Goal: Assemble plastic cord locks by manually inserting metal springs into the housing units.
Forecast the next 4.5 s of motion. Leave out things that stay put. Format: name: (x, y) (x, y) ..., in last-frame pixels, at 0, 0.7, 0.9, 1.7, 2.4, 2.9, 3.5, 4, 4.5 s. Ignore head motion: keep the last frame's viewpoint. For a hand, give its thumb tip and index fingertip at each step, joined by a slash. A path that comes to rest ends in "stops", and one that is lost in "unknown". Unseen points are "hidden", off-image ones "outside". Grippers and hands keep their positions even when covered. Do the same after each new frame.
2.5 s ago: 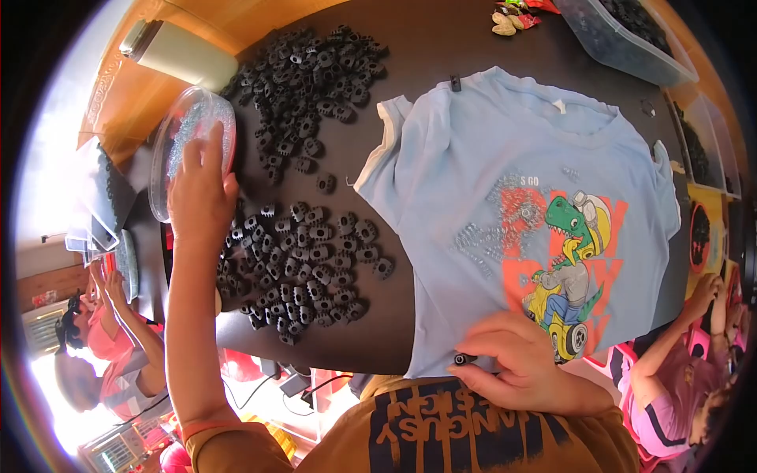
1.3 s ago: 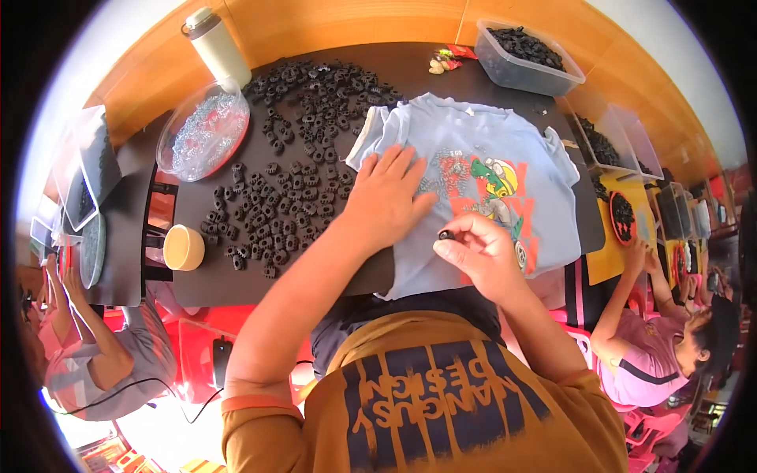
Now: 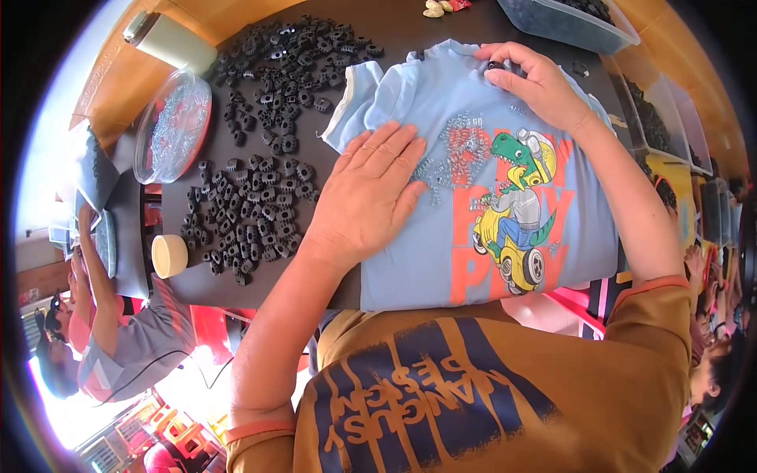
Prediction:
light blue dinosaur T-shirt: (487, 177) (478, 169) (481, 162) stops
black cord lock housing: (494, 66) (498, 74) (503, 77) (465, 87) (387, 145) (346, 171) (348, 227) (356, 234) (355, 235)
black cord lock plunger: hidden hidden hidden hidden hidden (302, 175) (322, 224) (323, 222) (328, 226)
left hand: (418, 187)/(417, 145) (414, 204)/(419, 154) (412, 215)/(418, 163) (274, 143)/(274, 124) (273, 124)/(273, 115) (293, 187)/(295, 148) (314, 237)/(321, 205) (312, 233)/(310, 210) (313, 235)/(314, 220)
right hand: (492, 77)/(496, 72) (497, 85)/(500, 77) (500, 88)/(504, 80) (460, 114)/(450, 83) (384, 174)/(376, 138) (343, 199)/(336, 167) (352, 246)/(341, 214) (360, 257)/(346, 227) (357, 257)/(346, 222)

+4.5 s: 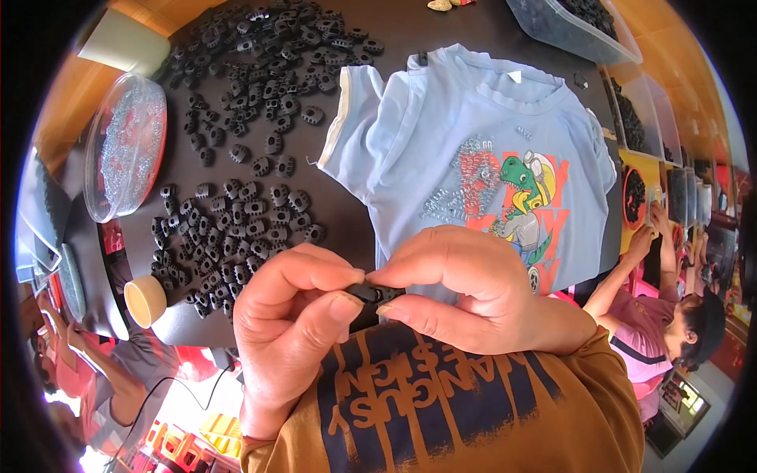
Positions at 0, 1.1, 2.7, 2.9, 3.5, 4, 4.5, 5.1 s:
left hand: (347, 305)/(342, 285) (380, 299)/(371, 278) outside outside (147, 433)/(129, 412) (214, 158)/(218, 143) (237, 138)/(232, 130) (358, 291)/(350, 272)
right hand: (392, 315)/(379, 283) (399, 311)/(388, 297) (696, 251)/(706, 148) (704, 287)/(719, 180) (684, 349)/(681, 135) (418, 363)/(391, 307) (408, 336)/(386, 298) (382, 294)/(361, 252)

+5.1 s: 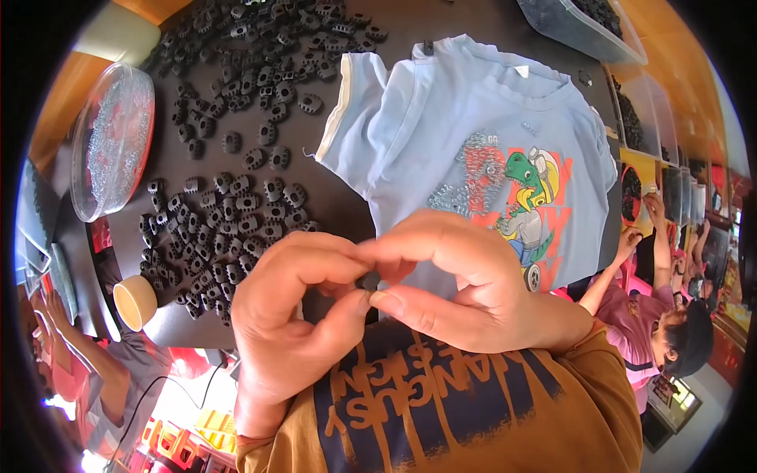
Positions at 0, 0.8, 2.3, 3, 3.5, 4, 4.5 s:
black cord lock plunger: (368, 281) (264, 308) (388, 257) hidden hidden hidden hidden
black cord lock housing: (267, 134) hidden hidden (441, 335) (427, 331) (431, 311) (466, 261)
small metal spring: hidden hidden hidden hidden hidden (391, 219) (429, 269)
left hand: (359, 292)/(352, 273) (271, 314)/(260, 293) (370, 262)/(384, 224) (404, 227)/(422, 199) (397, 214)/(401, 196) (401, 224)/(404, 211) (414, 271)/(419, 250)
right hand: (385, 297)/(364, 253) (281, 138)/(278, 127) (438, 294)/(423, 244) (431, 351)/(412, 329) (424, 354)/(417, 334) (423, 339)/(425, 315) (447, 291)/(456, 259)

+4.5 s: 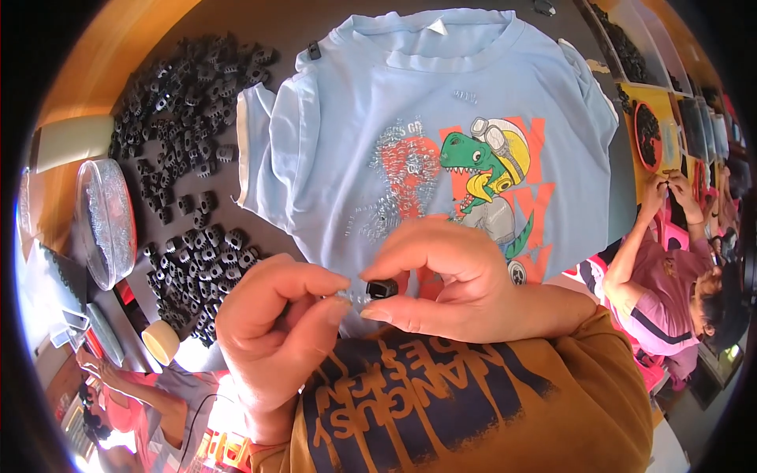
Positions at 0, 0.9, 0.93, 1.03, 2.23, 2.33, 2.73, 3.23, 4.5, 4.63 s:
black cord lock plunger: hidden hidden hidden hidden (338, 325) (346, 319) (355, 315) (360, 315) hidden hidden
black cord lock housing: (381, 289) (382, 319) (383, 320) (386, 329) (380, 307) (378, 311) (380, 315) (380, 316) (380, 294) (370, 280)
small metal spring: (351, 297) (379, 321) (379, 322) (384, 331) (375, 307) (373, 311) (374, 315) hidden hidden hidden
left hand: (339, 300)/(332, 281) (331, 350)/(353, 307) (318, 345)/(348, 303) (309, 336)/(346, 300) (327, 336)/(326, 310) (334, 333)/(336, 309) (347, 326)/(344, 305) (354, 321)/(350, 305) (368, 306)/(361, 286) (362, 309)/(343, 269)
right hand: (374, 318)/(373, 285) (384, 348)/(371, 314) (384, 348)/(371, 315) (387, 353)/(372, 321) (379, 337)/(366, 313) (376, 338)/(364, 312) (382, 344)/(367, 312) (377, 341)/(368, 311) (383, 316)/(369, 303) (387, 302)/(368, 285)

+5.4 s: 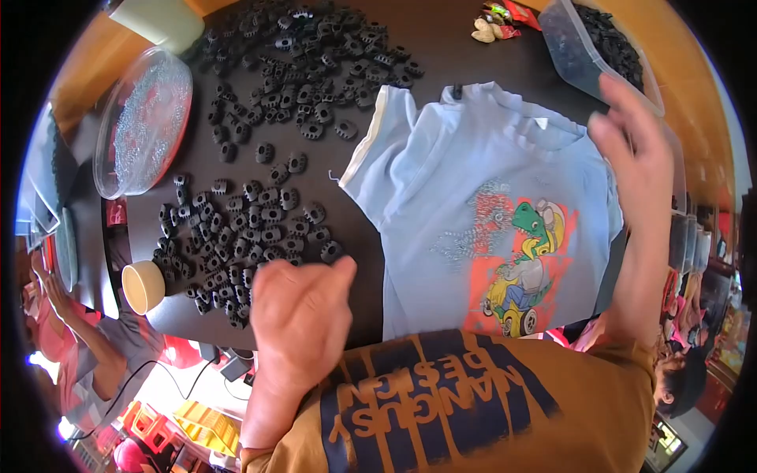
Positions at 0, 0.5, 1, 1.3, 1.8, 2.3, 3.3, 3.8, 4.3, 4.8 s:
black cord lock housing: (297, 162) (301, 164) (448, 309) (491, 327) (505, 291) (494, 307) (474, 312) (447, 309) (453, 305) (461, 298)
small metal spring: hidden hidden hidden hidden hidden (487, 310) (458, 309) (444, 308) (450, 304) (457, 298)
left hand: (335, 288)/(348, 263) (298, 178)/(296, 153) (424, 320)/(430, 298) (414, 285)/(426, 276) (418, 255)/(429, 241) (465, 319)/(488, 298) (451, 326)/(453, 314) (390, 297)/(407, 267) (279, 122)/(277, 108) (291, 155)/(285, 142)
right hand: (604, 124)/(612, 95) (454, 334)/(451, 304) (461, 332)/(464, 301) (495, 331)/(499, 317) (520, 296)/(513, 280) (505, 316)/(504, 298) (468, 324)/(467, 299) (445, 322)/(434, 297) (452, 321)/(447, 295) (463, 316)/(455, 288)

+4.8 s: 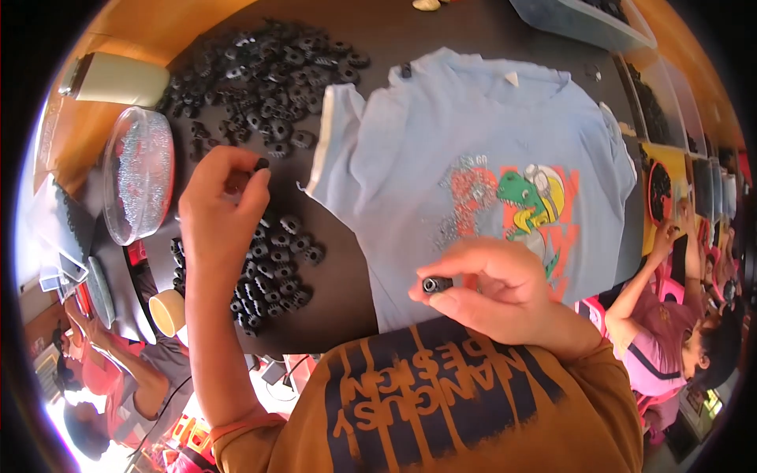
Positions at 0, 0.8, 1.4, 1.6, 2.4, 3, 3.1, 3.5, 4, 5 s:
black cord lock housing: (436, 284) (432, 296) (425, 301) (427, 302) (418, 292) hidden hidden hidden hidden hidden
black cord lock plunger: (261, 164) (414, 301) (408, 299) (412, 300) hidden hidden hidden hidden hidden hidden
left hand: (259, 178)/(250, 168) (402, 309)/(399, 284) (386, 308)/(393, 290) (390, 313)/(401, 291) (409, 300)/(414, 291) (398, 309)/(411, 290) (394, 311)/(404, 292) (269, 235)/(267, 209) (244, 143)/(239, 135) (376, 294)/(378, 263)
right hand: (440, 303)/(423, 276) (436, 316)/(422, 289) (427, 316)/(424, 291) (429, 318)/(423, 295) (424, 312)/(409, 299) (629, 11)/(634, 16) (617, 6)/(628, 13) (564, 243)/(554, 212) (414, 312)/(393, 299) (400, 285)/(399, 272)

